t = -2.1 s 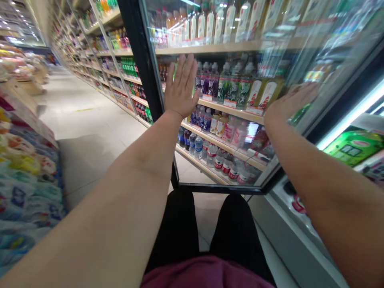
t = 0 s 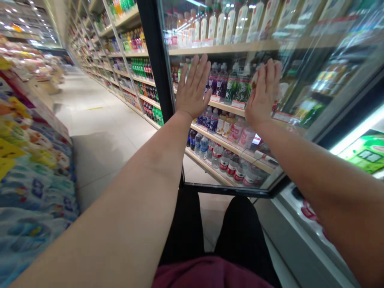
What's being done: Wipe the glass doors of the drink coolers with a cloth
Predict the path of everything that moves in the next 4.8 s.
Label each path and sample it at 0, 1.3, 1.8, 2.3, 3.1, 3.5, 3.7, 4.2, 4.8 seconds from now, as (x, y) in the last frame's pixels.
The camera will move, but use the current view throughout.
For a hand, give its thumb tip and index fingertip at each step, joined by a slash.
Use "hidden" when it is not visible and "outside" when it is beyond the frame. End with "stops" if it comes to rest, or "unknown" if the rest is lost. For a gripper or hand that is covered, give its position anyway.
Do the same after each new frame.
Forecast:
small white patterned cloth: (259, 77) (250, 67) (250, 62) (253, 59) (271, 60) (274, 71) (273, 67) (272, 55) (282, 56)
left hand: (213, 99)/(213, 56) (211, 92)/(212, 61) (210, 92)/(212, 62) (211, 92)/(213, 61) (211, 94)/(210, 63) (213, 92)/(208, 63) (211, 91)/(209, 64) (209, 92)/(209, 65) (208, 91)/(207, 67)
right hand: (254, 84)/(258, 60) (231, 72)/(220, 49) (227, 70)/(216, 51) (228, 66)/(217, 46) (241, 71)/(235, 49) (244, 79)/(237, 56) (244, 81)/(236, 59) (266, 70)/(263, 42) (281, 64)/(281, 36)

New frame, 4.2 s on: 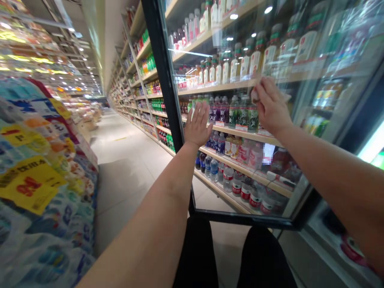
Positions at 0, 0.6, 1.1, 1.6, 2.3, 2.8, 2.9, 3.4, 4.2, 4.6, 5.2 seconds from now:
small white patterned cloth: (258, 94) (268, 94) (285, 85) (294, 89) (323, 93) (350, 84) (350, 83) (307, 99) (273, 106) (274, 115) (259, 108)
right hand: (256, 105)/(249, 87) (268, 99)/(263, 81) (280, 98)/(283, 79) (290, 100)/(297, 79) (313, 106)/(330, 85) (332, 100)/(353, 81) (334, 99)/(355, 79) (303, 103)/(316, 83) (269, 112)/(273, 93) (255, 114)/(254, 95) (236, 115)/(229, 102)

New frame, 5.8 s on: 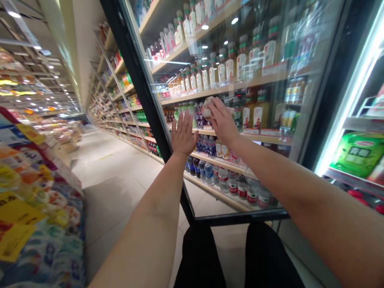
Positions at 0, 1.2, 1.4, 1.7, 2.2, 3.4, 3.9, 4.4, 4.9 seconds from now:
small white patterned cloth: (208, 108) (209, 107) (217, 116) (212, 108) (215, 118) (203, 111) (208, 121) (210, 130) (204, 114)
left hand: (197, 130)/(192, 115) (209, 121)/(216, 108) (216, 127)/(221, 115) (209, 119)/(219, 107) (212, 128)/(223, 118) (199, 122)/(211, 110) (202, 128)/(214, 119) (206, 135)/(218, 131) (200, 126)/(212, 118)
right hand: (211, 119)/(203, 108) (240, 120)/(241, 104) stops

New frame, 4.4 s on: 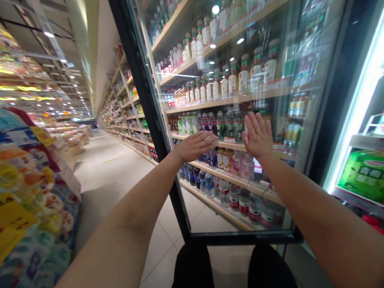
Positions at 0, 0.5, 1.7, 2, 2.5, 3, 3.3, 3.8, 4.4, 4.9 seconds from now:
small white patterned cloth: (211, 141) (205, 125) (210, 127) (217, 143) (228, 144) (224, 130) (224, 131) (226, 120) (222, 111) (204, 99)
left hand: (206, 145)/(218, 142) (200, 136)/(212, 129) (204, 138)/(215, 131) (210, 147)/(222, 142) (222, 151)/(234, 146) (219, 143)/(231, 136) (219, 143)/(231, 135) (219, 131)/(230, 120) (217, 126)/(229, 115) (204, 117)/(214, 102)
right hand: (242, 133)/(244, 116) (244, 133)/(245, 116) (244, 132)/(246, 115) (244, 132)/(246, 115) (244, 132)/(246, 115) (244, 130)/(246, 112) (250, 96)/(258, 74) (249, 101)/(258, 77) (250, 105)/(257, 83) (251, 107)/(257, 85)

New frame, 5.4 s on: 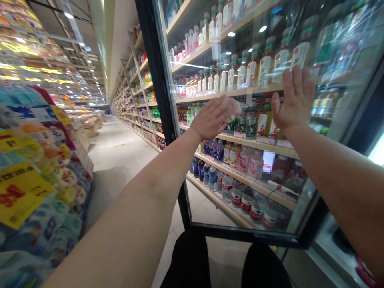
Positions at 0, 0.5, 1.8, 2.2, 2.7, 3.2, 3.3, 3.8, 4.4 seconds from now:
small white patterned cloth: (232, 108) (202, 87) (204, 84) (206, 89) (223, 107) (226, 115) (223, 109) (228, 105) (224, 103)
left hand: (222, 121)/(235, 107) (207, 105)/(199, 81) (207, 103)/(207, 80) (207, 104)/(206, 85) (215, 118)/(223, 101) (215, 126)/(228, 111) (215, 121)/(224, 103) (218, 124)/(232, 104) (219, 117)/(228, 96)

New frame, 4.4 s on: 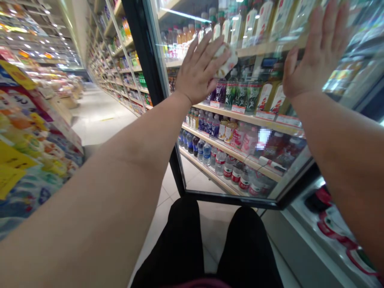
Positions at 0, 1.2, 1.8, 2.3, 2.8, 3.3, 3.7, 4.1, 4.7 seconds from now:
small white patterned cloth: (225, 60) (213, 46) (224, 55) (223, 53) (214, 46) (240, 49) (244, 47) (252, 27) (257, 18)
left hand: (217, 81)/(232, 49) (208, 69)/(214, 26) (213, 80)/(230, 37) (213, 79)/(226, 42) (217, 68)/(209, 31) (205, 80)/(205, 46) (204, 82)/(205, 46) (205, 84)/(204, 45) (207, 82)/(204, 52)
right hand: (290, 50)/(318, 9) (288, 55)/(319, 8) (290, 55)/(318, 10) (291, 58)/(318, 10) (215, 80)/(200, 50) (247, 61)/(233, 42) (248, 66)/(240, 41) (255, 42)/(252, 10) (258, 39)/(262, 11)

